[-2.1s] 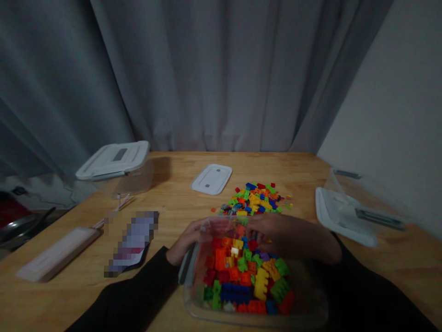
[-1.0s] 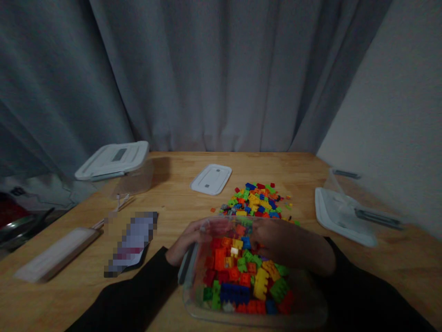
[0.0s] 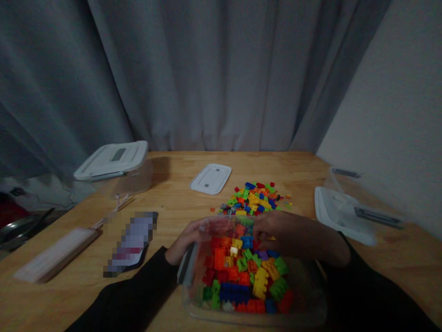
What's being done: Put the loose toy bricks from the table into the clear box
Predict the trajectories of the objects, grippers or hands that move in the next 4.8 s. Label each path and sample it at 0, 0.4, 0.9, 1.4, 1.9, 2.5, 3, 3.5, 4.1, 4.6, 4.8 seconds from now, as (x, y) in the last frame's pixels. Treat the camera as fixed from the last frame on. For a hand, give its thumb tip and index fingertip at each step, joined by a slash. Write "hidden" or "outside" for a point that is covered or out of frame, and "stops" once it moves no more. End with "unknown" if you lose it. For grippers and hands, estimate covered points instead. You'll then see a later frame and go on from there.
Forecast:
right hand: (262, 242)/(259, 246) (258, 247)/(256, 255) (265, 215)/(262, 218) (283, 191)/(280, 192) (279, 197)/(276, 199) (280, 198)/(277, 200) (280, 196)/(277, 197) (270, 197)/(267, 197) (254, 236)/(250, 239) (254, 261)/(252, 266) (257, 266)/(256, 271)

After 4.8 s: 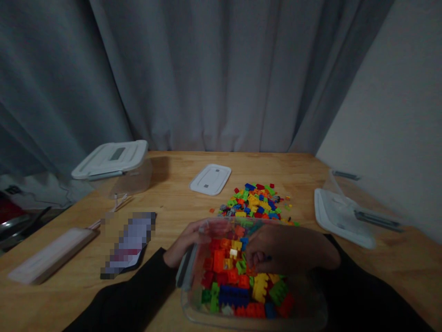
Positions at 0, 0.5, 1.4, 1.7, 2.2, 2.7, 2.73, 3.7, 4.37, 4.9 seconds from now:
long lime green toy brick: (269, 190) (269, 190) (269, 190) (269, 190) (269, 190) (269, 190) (269, 190) (275, 198) stops
right hand: (258, 269)/(257, 274) (258, 276)/(256, 281) (259, 259)/(251, 255) (275, 186)/(271, 185) (277, 198)/(275, 192) (279, 201)/(277, 197) (280, 201)/(277, 198) (282, 203)/(279, 201) (283, 204)/(278, 203) (279, 203)/(279, 202)

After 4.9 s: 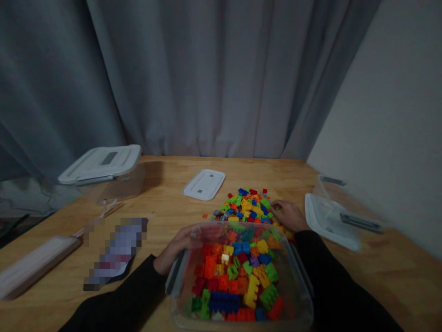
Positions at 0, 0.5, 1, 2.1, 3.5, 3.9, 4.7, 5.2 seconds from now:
long lime green toy brick: (265, 203) (265, 202) (266, 200) (235, 252) (212, 246) (215, 247) (218, 248) (218, 248)
right hand: (271, 208)/(271, 207) (272, 207)/(271, 208) (271, 206)/(271, 207) (240, 261)/(244, 260) (226, 272)/(220, 272) unknown

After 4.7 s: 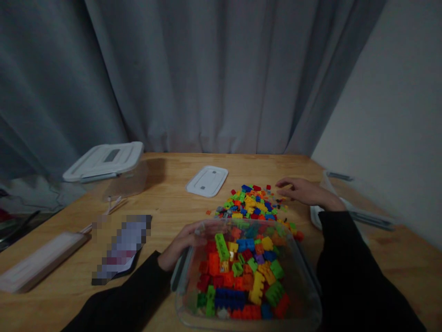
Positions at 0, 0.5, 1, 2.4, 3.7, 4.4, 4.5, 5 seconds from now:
small red toy brick: (298, 236) (297, 231) (295, 226) (289, 209) (277, 191) (235, 234) (234, 237) hidden
right hand: (279, 193)/(277, 190) (291, 236)/(289, 218) (289, 239)/(282, 224) (290, 212)/(285, 202) (279, 196)/(279, 191) (239, 242)/(238, 245) (236, 243)/(236, 245) (231, 239)/(233, 240)

